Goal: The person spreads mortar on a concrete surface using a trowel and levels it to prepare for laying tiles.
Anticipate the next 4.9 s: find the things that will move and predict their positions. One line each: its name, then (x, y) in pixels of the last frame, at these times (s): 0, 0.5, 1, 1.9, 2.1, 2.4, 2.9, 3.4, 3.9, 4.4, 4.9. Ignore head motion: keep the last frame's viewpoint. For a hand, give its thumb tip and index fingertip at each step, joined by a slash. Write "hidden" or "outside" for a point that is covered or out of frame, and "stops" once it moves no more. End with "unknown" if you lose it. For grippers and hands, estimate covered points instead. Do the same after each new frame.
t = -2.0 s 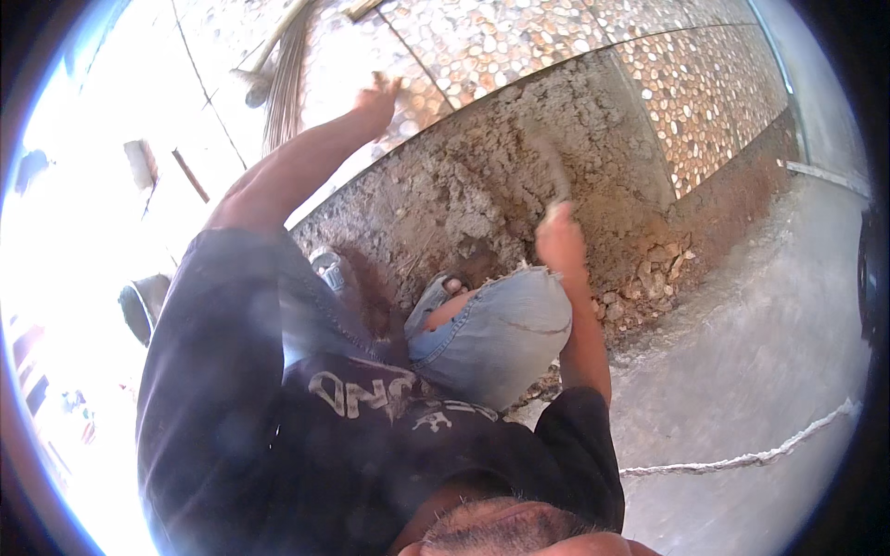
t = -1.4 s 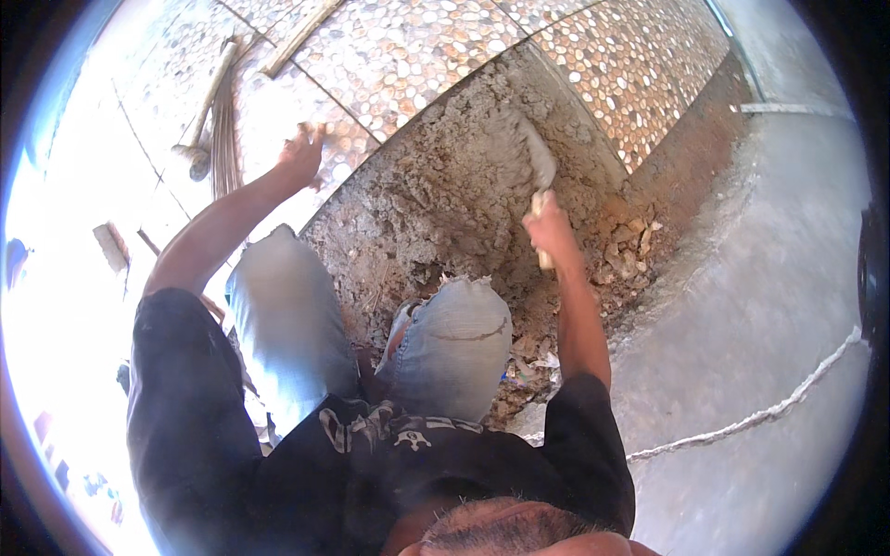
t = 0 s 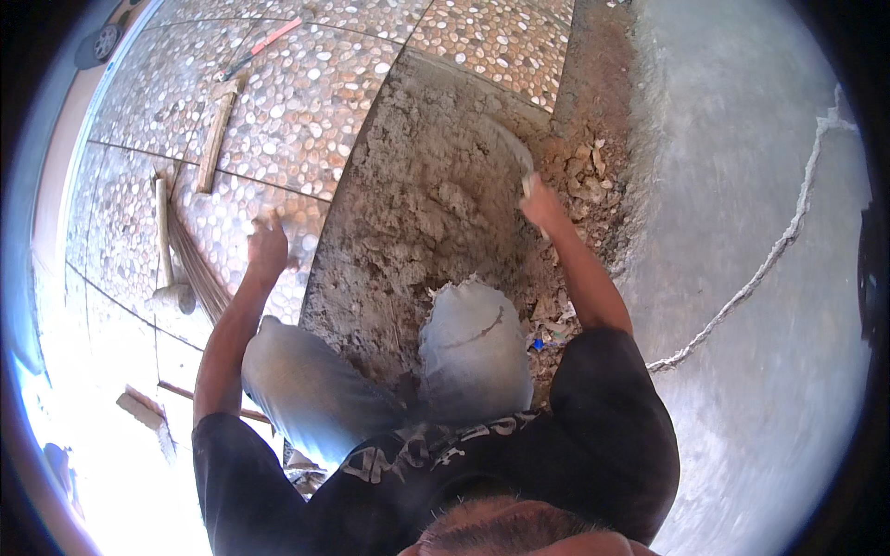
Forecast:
pointed metal trowel with wooden handle: (520, 157) (542, 141) (510, 209) (445, 73) (441, 64) (467, 74) (566, 135) (564, 133) (541, 116) (466, 63) (436, 48)
left hand: (292, 266)/(269, 208) (291, 270)/(266, 210) (289, 271)/(264, 214) (292, 274)/(265, 216) (292, 273)/(263, 217) (290, 275)/(262, 216) (290, 274)/(264, 215) (266, 209)/(243, 187) (270, 207)/(248, 188) unknown
right hand: (523, 200)/(536, 176) (547, 175)/(558, 155) (530, 254)/(540, 232) (465, 93)/(469, 85) (453, 88)/(454, 79) (484, 94)/(485, 81) (567, 166)/(580, 150) (568, 153)/(579, 160) (544, 117)/(555, 120) (465, 60)/(470, 66) (425, 48)/(437, 44)

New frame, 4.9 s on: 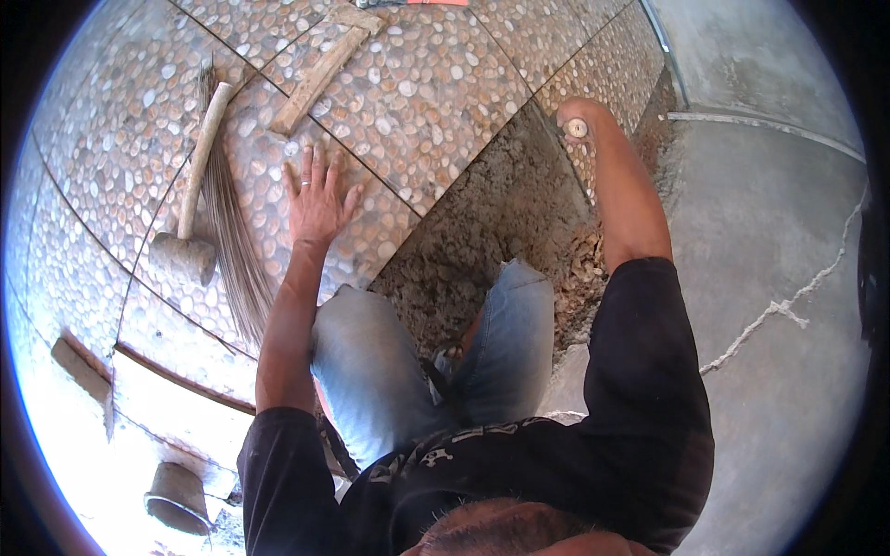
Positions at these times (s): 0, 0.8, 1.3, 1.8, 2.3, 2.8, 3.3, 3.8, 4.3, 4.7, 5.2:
pointed metal trowel with wooden handle: (567, 125) (579, 136) (586, 174) (576, 164) (582, 173) (580, 173) (572, 163) (562, 167) (569, 150) (567, 149) (545, 171)
right hand: (562, 121)/(567, 119) (586, 164)/(592, 153) (594, 195)/(600, 187) (588, 184)/(590, 181) (598, 195)/(599, 195) (593, 194)/(595, 188) (580, 191)/(583, 184) (557, 180)/(565, 176) (568, 172)/(573, 167) (564, 174)/(575, 164) (542, 207)/(553, 189)

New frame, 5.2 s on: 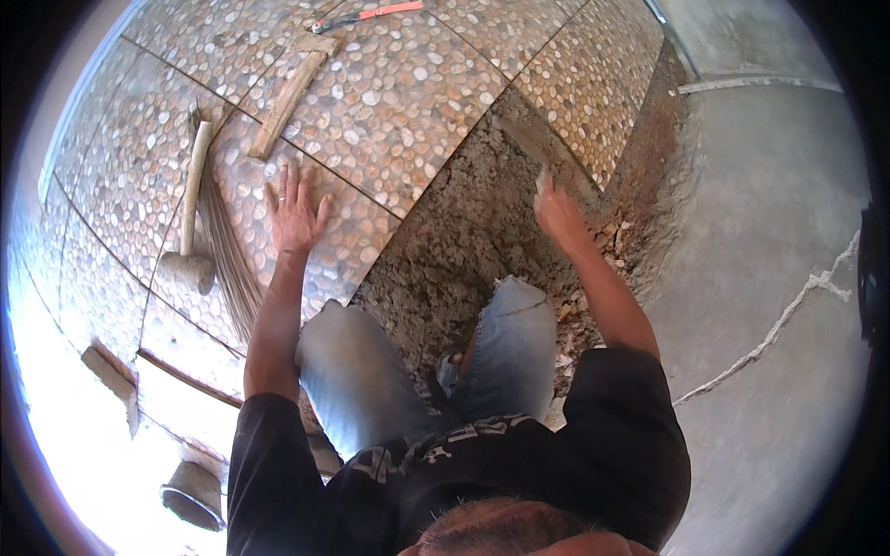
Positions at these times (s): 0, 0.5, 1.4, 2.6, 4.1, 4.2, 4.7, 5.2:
pointed metal trowel with wooden handle: (538, 161) (522, 212) (525, 241) (498, 267) (524, 167) (516, 179) (532, 143) (515, 180)
right hand: (539, 199)/(551, 179) (527, 252)/(539, 230) (532, 287)/(539, 266) (533, 296)/(516, 296) (537, 197)/(533, 199) (540, 210)/(539, 201) (562, 162)/(563, 160) (550, 202)/(552, 197)

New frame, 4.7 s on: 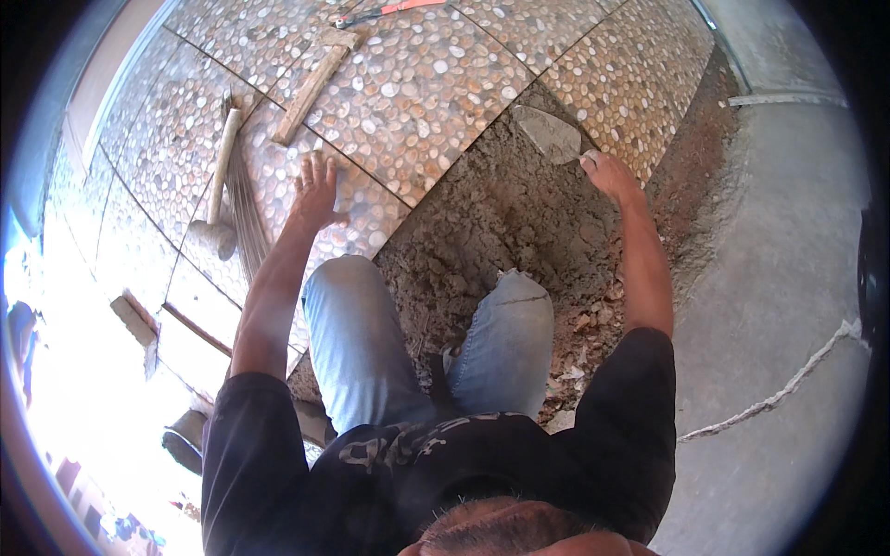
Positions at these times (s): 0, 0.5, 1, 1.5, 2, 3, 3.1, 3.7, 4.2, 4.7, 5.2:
pointed metal trowel with wooden handle: (556, 140) (531, 176) (522, 174) (564, 134) (559, 141) (570, 134) (550, 137) (558, 125) (558, 148) (556, 136) (580, 177)
right hand: (585, 162)/(589, 160) (565, 202)/(571, 197) (561, 189)/(565, 181) (592, 152)/(597, 151) (573, 174)/(582, 172) (587, 152)/(583, 160) (568, 152)/(561, 164) (571, 136)/(574, 155) (576, 180)/(578, 186) (570, 167)/(570, 170) (591, 207)/(598, 208)

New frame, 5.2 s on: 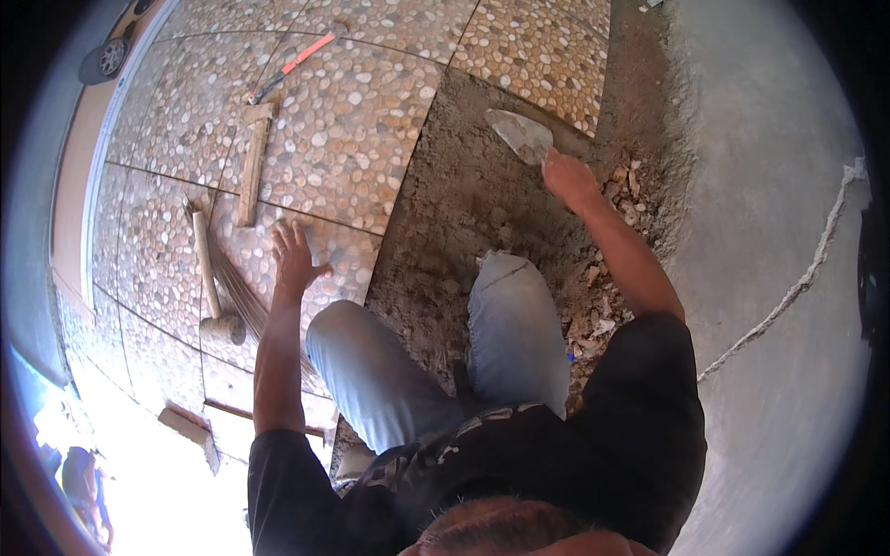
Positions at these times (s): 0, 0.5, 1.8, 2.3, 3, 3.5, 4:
pointed metal trowel with wooden handle: (527, 140) (476, 143) (516, 106) (528, 123) (517, 128) (501, 184) (533, 128)
right hand: (549, 164)/(558, 162) (489, 159)/(484, 166) (532, 124)/(539, 110) (561, 145)/(556, 127) (545, 145)/(541, 130) (527, 217)/(535, 208) (538, 161)/(550, 155)

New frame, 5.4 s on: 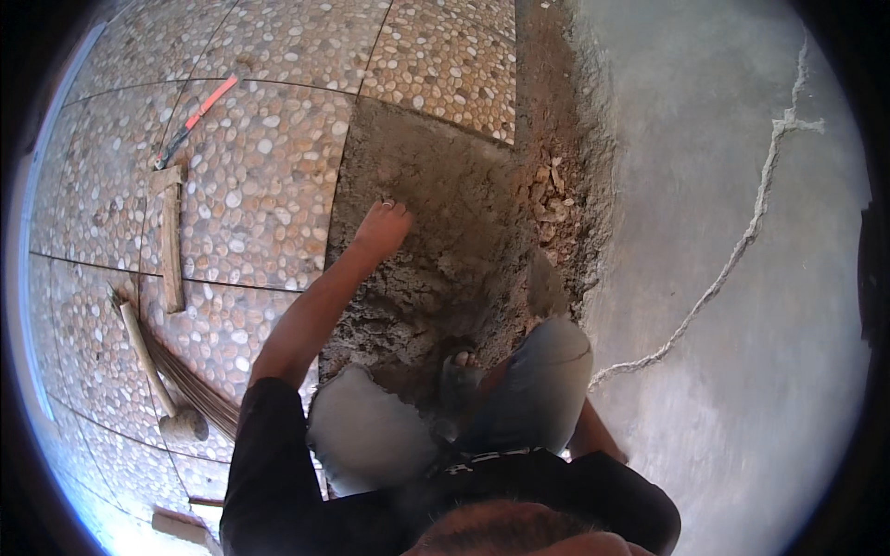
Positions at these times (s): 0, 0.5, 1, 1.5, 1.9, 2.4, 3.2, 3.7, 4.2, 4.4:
pointed metal trowel with wooden handle: (547, 292) (482, 304) (525, 189) (524, 172) (502, 195) (489, 188) (458, 184) (484, 205) (536, 215) (472, 175)
left hand: (398, 230)/(402, 223) (515, 230)/(501, 221) (342, 164)/(321, 141) (245, 206)/(221, 185) (242, 206)/(219, 188) unknown
right hand: (537, 335)/(543, 330) (500, 344)/(498, 342) (519, 210)/(532, 206) (515, 197)/(532, 200) (506, 220)/(515, 218) (492, 215)/(506, 203) (477, 211)/(483, 197) (501, 244)/(506, 234) (529, 247)/(538, 243) (477, 191)/(487, 186)

